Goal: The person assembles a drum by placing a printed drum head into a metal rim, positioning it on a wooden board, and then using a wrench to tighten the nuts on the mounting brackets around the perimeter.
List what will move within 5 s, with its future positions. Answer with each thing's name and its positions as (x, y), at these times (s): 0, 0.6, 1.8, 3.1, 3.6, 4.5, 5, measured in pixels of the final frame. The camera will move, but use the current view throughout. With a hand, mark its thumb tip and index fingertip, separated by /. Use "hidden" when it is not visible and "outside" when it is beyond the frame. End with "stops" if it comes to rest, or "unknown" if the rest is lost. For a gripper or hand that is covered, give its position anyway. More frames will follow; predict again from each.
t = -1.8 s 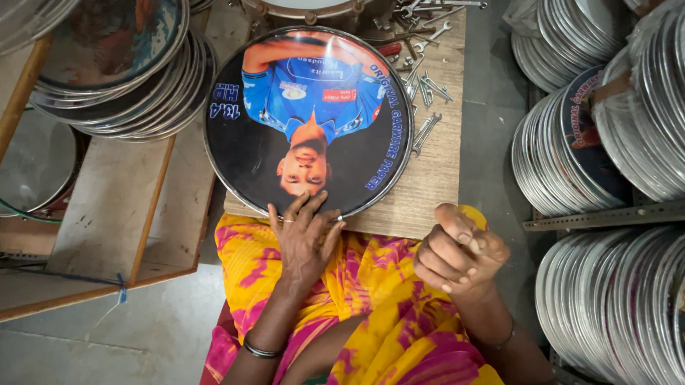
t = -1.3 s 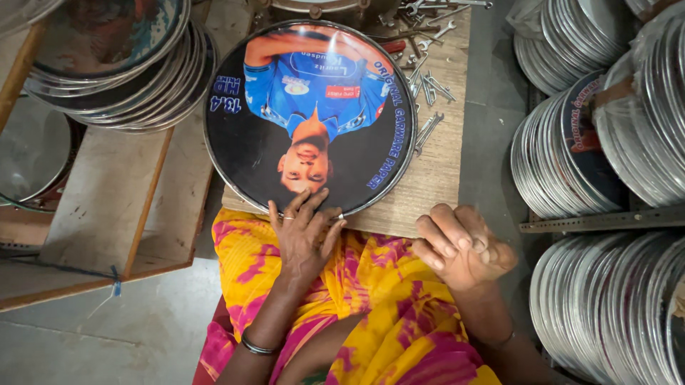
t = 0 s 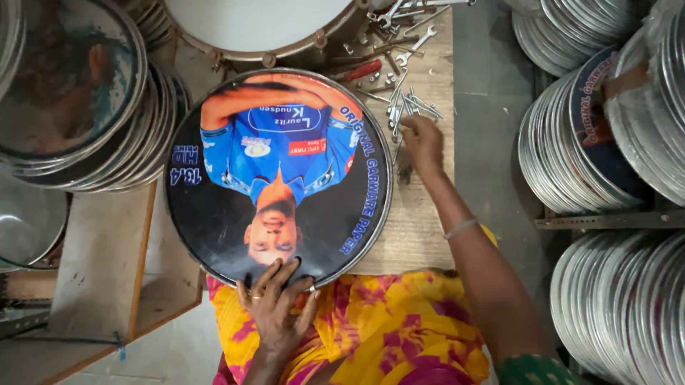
drum with printed portrait head and metal rim: (278, 180) (275, 186) (267, 189) (269, 189) (267, 191) stops
small metal hook bolt: (312, 288) (317, 288) (327, 270) stops
right hand: (403, 126)/(402, 125) (390, 172)/(389, 170) (338, 266)/(334, 266) (336, 267)/(327, 265) (336, 267)/(325, 269) stops

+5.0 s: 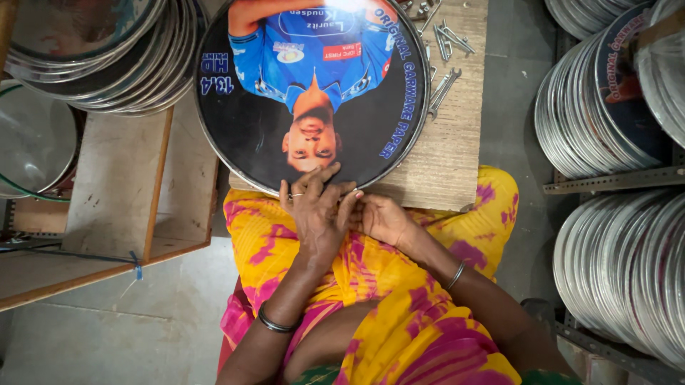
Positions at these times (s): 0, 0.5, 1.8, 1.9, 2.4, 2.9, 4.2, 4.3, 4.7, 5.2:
right hand: (364, 194)/(349, 197) (363, 193)/(352, 196) (369, 192)/(363, 189) (370, 190)/(367, 186) (369, 190)/(371, 186) (369, 190)/(365, 190) (368, 190)/(358, 193) (366, 189)/(356, 194) (370, 189)/(360, 196) (366, 188)/(365, 202)

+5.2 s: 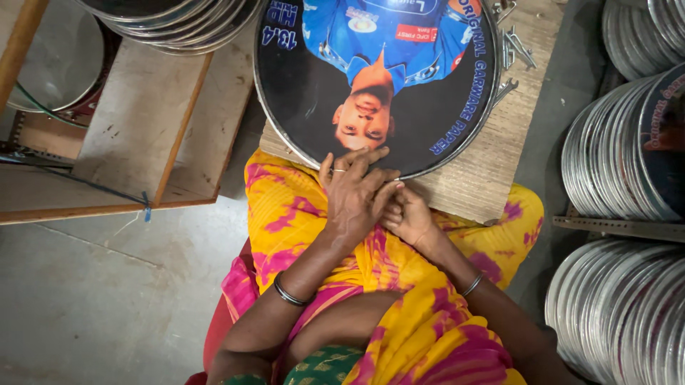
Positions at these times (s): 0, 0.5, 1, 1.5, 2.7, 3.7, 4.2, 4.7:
right hand: (399, 183)/(395, 196) (399, 187)/(395, 197) (398, 184)/(393, 197) (396, 184)/(389, 193) (404, 184)/(407, 178) (397, 184)/(395, 184) (397, 189)/(391, 195) (396, 186)/(393, 195)

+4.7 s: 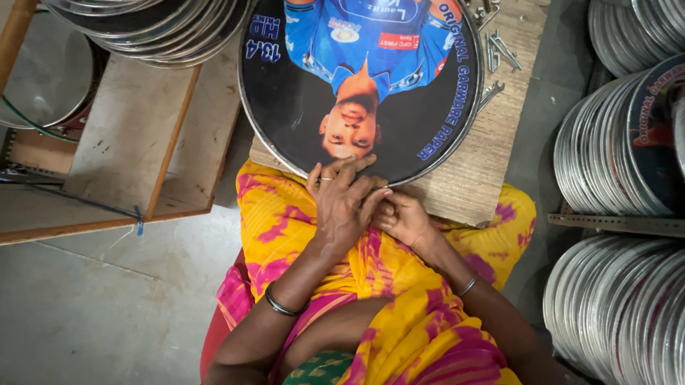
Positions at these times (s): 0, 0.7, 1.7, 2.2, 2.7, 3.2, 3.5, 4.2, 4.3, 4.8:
drum with printed portrait head and metal rim: (361, 77) (361, 76) (361, 76) (361, 77) (361, 77) (368, 73) (364, 80) (370, 89) (367, 96) (364, 98)
small metal hook bolt: (386, 188) (386, 189) (386, 189) (386, 188) (385, 188) (375, 190) hidden hidden hidden (270, 50)
left hand: (386, 191)/(381, 184) (386, 192)/(380, 184) (385, 193)/(380, 185) (385, 193)/(380, 185) (384, 192)/(381, 184) (378, 193)/(367, 173) (347, 174)/(334, 147) (345, 126)/(313, 91) (351, 127)/(317, 88) (424, 232)/(413, 165)
right hand: (389, 190)/(386, 198) (388, 193)/(386, 201) (388, 194)/(386, 205) (387, 192)/(387, 202) (388, 191)/(386, 202) (390, 190)/(385, 200) (409, 191)/(404, 192) (442, 178)/(438, 176) (439, 177)/(436, 174) (407, 191)/(398, 182)

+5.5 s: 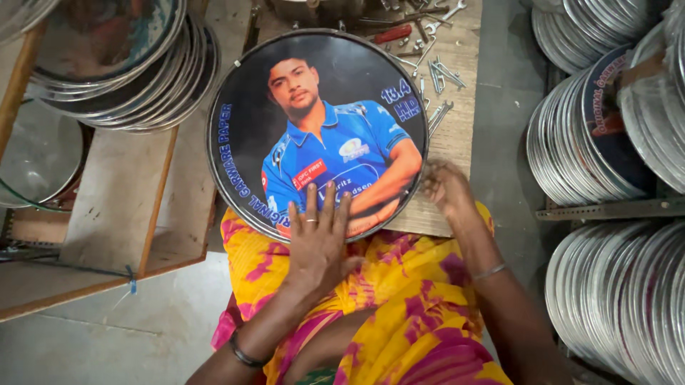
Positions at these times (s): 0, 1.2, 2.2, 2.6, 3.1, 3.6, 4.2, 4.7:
drum with printed portrait head and metal rim: (318, 136) (305, 114) (303, 114) (307, 116) (301, 117) (300, 116) (300, 117) (296, 109)
small metal hook bolt: (237, 63) (224, 37) stops
small metal hook bolt: hidden hidden (429, 162) (408, 180) (366, 207) (349, 216) (345, 216) (347, 202)
left hand: (361, 260)/(348, 192) (336, 217)/(329, 162) (336, 215)/(329, 163) (336, 217)/(331, 164) (335, 216)/(328, 161) (334, 215)/(328, 162) (348, 227)/(329, 167) (346, 211)/(344, 193)
right hand: (433, 169)/(431, 164) (426, 119)/(426, 121) (427, 165)/(428, 165) (403, 186)/(403, 181) (368, 213)/(369, 210) (351, 219)/(351, 213) (355, 218)/(352, 212) (357, 207)/(354, 203)

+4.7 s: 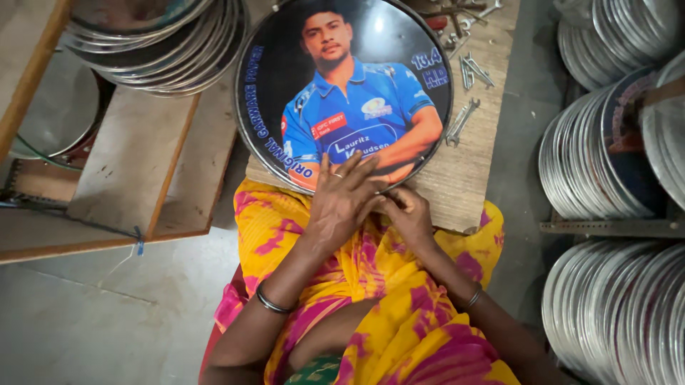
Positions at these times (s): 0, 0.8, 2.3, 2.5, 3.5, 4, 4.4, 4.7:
right hand: (384, 200)/(381, 195) (499, 106)/(499, 101) (387, 204)/(382, 201) stops

